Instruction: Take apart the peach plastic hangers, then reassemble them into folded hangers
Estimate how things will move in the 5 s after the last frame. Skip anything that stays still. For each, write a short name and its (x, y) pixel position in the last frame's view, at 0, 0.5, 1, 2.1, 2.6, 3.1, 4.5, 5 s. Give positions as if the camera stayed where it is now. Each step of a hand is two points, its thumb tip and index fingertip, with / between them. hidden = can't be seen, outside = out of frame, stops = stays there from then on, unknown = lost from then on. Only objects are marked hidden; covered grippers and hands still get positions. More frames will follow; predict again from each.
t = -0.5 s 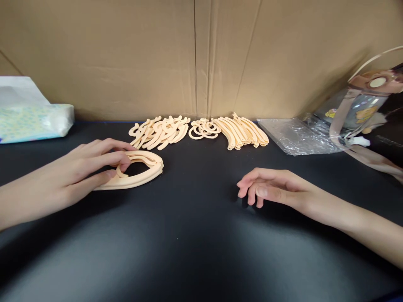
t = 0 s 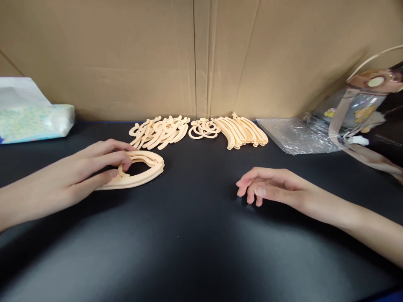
folded peach hanger stack: (133, 172) (130, 171) (128, 170) (126, 169) (122, 170) stops
left hand: (117, 172)/(132, 168) (119, 169)/(132, 155) (118, 186)/(125, 154) (114, 183)/(124, 151) unknown

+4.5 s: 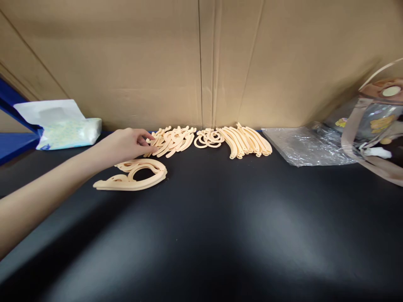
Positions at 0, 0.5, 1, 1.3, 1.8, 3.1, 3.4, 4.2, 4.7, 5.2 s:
peach swan-shaped hanger clip piece: (149, 141) (147, 139) (147, 119) (207, 177) (206, 204) (212, 217) (215, 222) stops
peach swan-shaped hanger clip piece: (149, 143) (147, 141) (151, 121) (208, 183) (205, 214) (212, 230) (215, 238) stops
peach hanger hook: hidden hidden hidden hidden (211, 139) (211, 209) (215, 213) stops
curved peach hanger arm: hidden hidden hidden hidden hidden hidden (259, 142) (259, 145) (259, 152) (220, 202)
left hand: (158, 148)/(152, 143) (150, 141)/(148, 143) (138, 129)/(139, 127) (183, 196)/(192, 187) (185, 222)/(199, 211) (193, 223)/(209, 226) (191, 225)/(212, 224) (190, 220)/(210, 220) (190, 218)/(210, 216) (196, 217)/(213, 199)

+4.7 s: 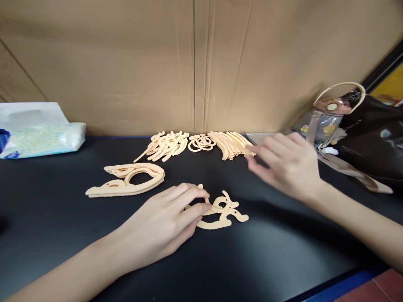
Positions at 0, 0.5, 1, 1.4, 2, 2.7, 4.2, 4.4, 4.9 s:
peach hanger hook: (217, 205) (217, 205) (217, 205) (217, 205) (217, 205) (217, 205) (230, 197) (228, 204) (235, 188)
curved peach hanger arm: (250, 151) (221, 194) (221, 194) (221, 194) (213, 191) (210, 178) (202, 193) (209, 190) (209, 190)
curved peach hanger arm: hidden (225, 147) (224, 147) (225, 142) (219, 167) (215, 173) (219, 174) stops
left hand: (195, 212)/(213, 209) (200, 212)/(213, 194) (201, 214)/(214, 197) (201, 217)/(214, 199) (194, 193)/(199, 188) (194, 180)/(196, 175) (192, 202)/(200, 189) (203, 203)/(214, 189) (224, 216)/(212, 220)
right hand: (249, 154)/(252, 155) (247, 183)/(239, 177) (229, 155)/(225, 156) (231, 151)/(230, 152) (242, 181)/(232, 182) (233, 185)/(229, 179) (245, 198)/(241, 201) (247, 199)/(241, 203) (230, 225)/(220, 217)

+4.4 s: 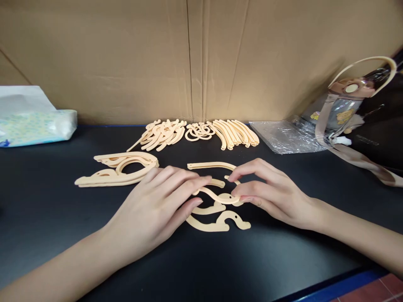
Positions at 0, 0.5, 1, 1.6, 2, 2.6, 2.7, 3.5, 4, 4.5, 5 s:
peach hanger hook: (222, 198) (230, 181) (227, 188) (229, 182) (246, 157) (242, 161) (240, 163) (237, 170) (234, 159) (215, 171) (221, 167)
curved peach hanger arm: (203, 182) (203, 182) (203, 182) (203, 182) (198, 183) (191, 196) (188, 195) stops
left hand: (195, 196)/(208, 181) (217, 210)/(203, 214) (222, 226)/(205, 231) (213, 216)/(213, 219) (192, 192)/(202, 184) (182, 190)/(185, 191) (192, 195)/(185, 196) (195, 198)/(195, 204) (208, 196)/(202, 202) (207, 199)/(206, 201) (208, 199)/(210, 199)
right hand: (243, 193)/(236, 196) (222, 221)/(212, 211) (224, 225)/(218, 227) (223, 218)/(223, 219) (239, 182)/(235, 184) (235, 188)/(232, 187) (234, 190)/(230, 189) (230, 190)/(228, 184) (227, 182)/(225, 183) (222, 194)/(214, 192) (222, 192)/(227, 190)

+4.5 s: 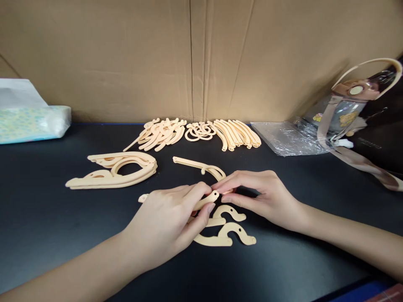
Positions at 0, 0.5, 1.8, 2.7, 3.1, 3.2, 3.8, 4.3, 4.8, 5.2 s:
peach hanger hook: (217, 174) (223, 171) (219, 169) (221, 169) (217, 173) (220, 171) (229, 168) (220, 163) (223, 163) (219, 160)
curved peach hanger arm: (186, 204) (187, 203) (187, 194) (187, 194) (188, 194) (187, 194) (185, 195) (185, 200) (181, 200) (180, 201)
curved peach hanger arm: (201, 165) (201, 165) (201, 165) (201, 165) (201, 165) (201, 165) (201, 165) (201, 165) (202, 163) (233, 157)
left hand: (208, 204)/(207, 206) (209, 203)/(211, 203) (209, 199)/(211, 202) (209, 200)/(213, 200) (210, 203)/(213, 204) (210, 202)/(213, 204) (212, 202)/(214, 201) (210, 194)/(214, 186) (206, 193)/(207, 190) (206, 190)/(206, 184)
right hand: (224, 199)/(216, 196) (224, 197)/(230, 195) (227, 204)/(229, 199) (225, 200)/(221, 195) (225, 201)/(222, 199) (225, 201)/(222, 200) (225, 197)/(210, 191) (231, 186)/(218, 179) (223, 174)/(225, 172) (247, 143)/(242, 148)

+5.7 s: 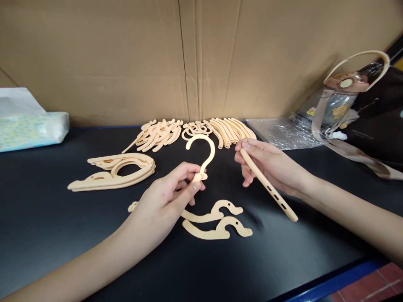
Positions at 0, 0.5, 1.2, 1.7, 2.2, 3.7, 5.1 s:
peach hanger hook: (208, 153) (199, 163) (209, 170) (208, 170) (207, 167) (214, 167) (214, 169)
curved peach hanger arm: (173, 197) (171, 229) (173, 231) (172, 235) (178, 222) (177, 227) (180, 226)
curved peach hanger arm: (268, 185) (251, 186) (239, 190) (239, 193) (238, 191) stops
left hand: (203, 184)/(204, 178) (207, 184)/(206, 188) (210, 186)/(216, 186) (213, 195)/(212, 199) (214, 194)/(212, 197) (217, 192)/(218, 188) (218, 193)/(217, 190)
right hand: (239, 143)/(237, 150) (224, 180)/(220, 184) (219, 203)/(217, 200) (220, 208)/(222, 206) (219, 204)/(221, 204) (222, 208)/(221, 204) (222, 205)/(221, 199)

